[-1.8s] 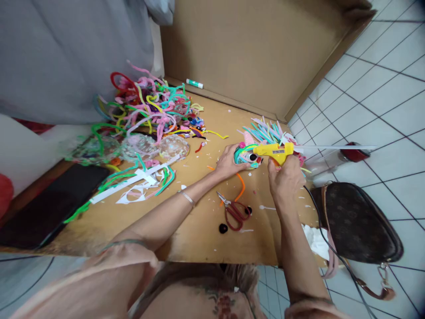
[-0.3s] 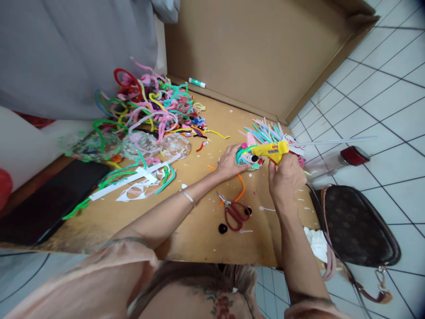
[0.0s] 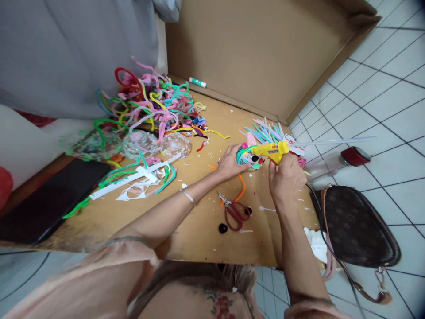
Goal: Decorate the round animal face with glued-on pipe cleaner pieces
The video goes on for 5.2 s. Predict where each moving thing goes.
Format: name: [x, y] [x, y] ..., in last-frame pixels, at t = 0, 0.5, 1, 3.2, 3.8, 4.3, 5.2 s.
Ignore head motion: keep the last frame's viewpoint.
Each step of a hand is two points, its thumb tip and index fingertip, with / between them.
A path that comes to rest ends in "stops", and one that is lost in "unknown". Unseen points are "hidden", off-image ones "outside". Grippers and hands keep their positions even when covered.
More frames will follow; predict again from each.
yellow hot glue gun: [272, 151] [272, 151] [292, 157] [288, 194] stops
right hand: [273, 161]/[278, 160] [274, 161]/[278, 159] [286, 166]/[294, 166] [249, 150]/[262, 151] [248, 151]/[261, 151] [272, 150]/[263, 149] [255, 168]/[263, 161]

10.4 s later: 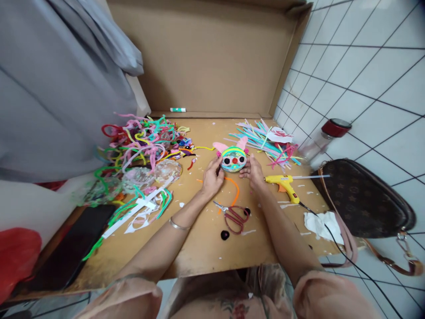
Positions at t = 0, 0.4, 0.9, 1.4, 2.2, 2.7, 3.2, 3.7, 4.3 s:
right hand: [250, 152]/[245, 160] [246, 154]/[246, 162] [245, 155]/[246, 162] [246, 155]/[246, 162] [249, 154]/[246, 162] [247, 157]/[246, 164] [245, 159]/[243, 162] [245, 159]/[244, 162] [242, 160]/[242, 160]

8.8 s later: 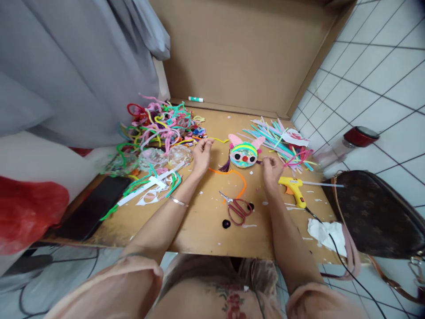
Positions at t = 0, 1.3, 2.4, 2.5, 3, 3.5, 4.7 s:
orange pipe cleaner piece: [219, 172] [225, 165] [238, 156] [238, 156] [239, 157] [237, 156] [246, 148]
left hand: [210, 141]/[214, 142] [222, 165]/[223, 170] [222, 154]/[226, 156] [225, 157]/[227, 157] [226, 162]/[227, 168] [221, 158]/[223, 159] [235, 148]/[231, 151]

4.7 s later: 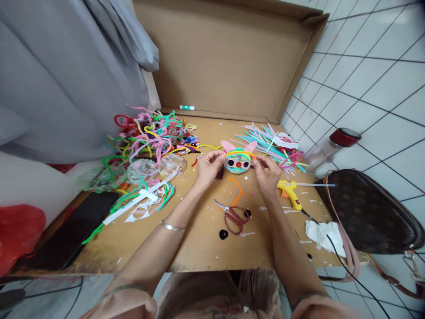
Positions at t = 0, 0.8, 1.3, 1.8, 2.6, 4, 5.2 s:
red-handled scissors: [232, 216] [274, 191] [270, 169] [265, 167] [265, 168] hidden hidden
orange pipe cleaner piece: [239, 153] [230, 136] [231, 140] [221, 133] [208, 132] [238, 152] [239, 156]
left hand: [227, 154]/[224, 156] [218, 146]/[215, 148] [217, 150]/[216, 152] [213, 149]/[210, 153] [201, 146]/[199, 150] [226, 153]/[227, 157] [226, 157]/[227, 159]
right hand: [254, 160]/[252, 158] [266, 190]/[266, 189] [266, 168]/[269, 171] [266, 155]/[260, 157] [278, 155]/[272, 156] [255, 160]/[250, 160] [255, 161]/[250, 160]

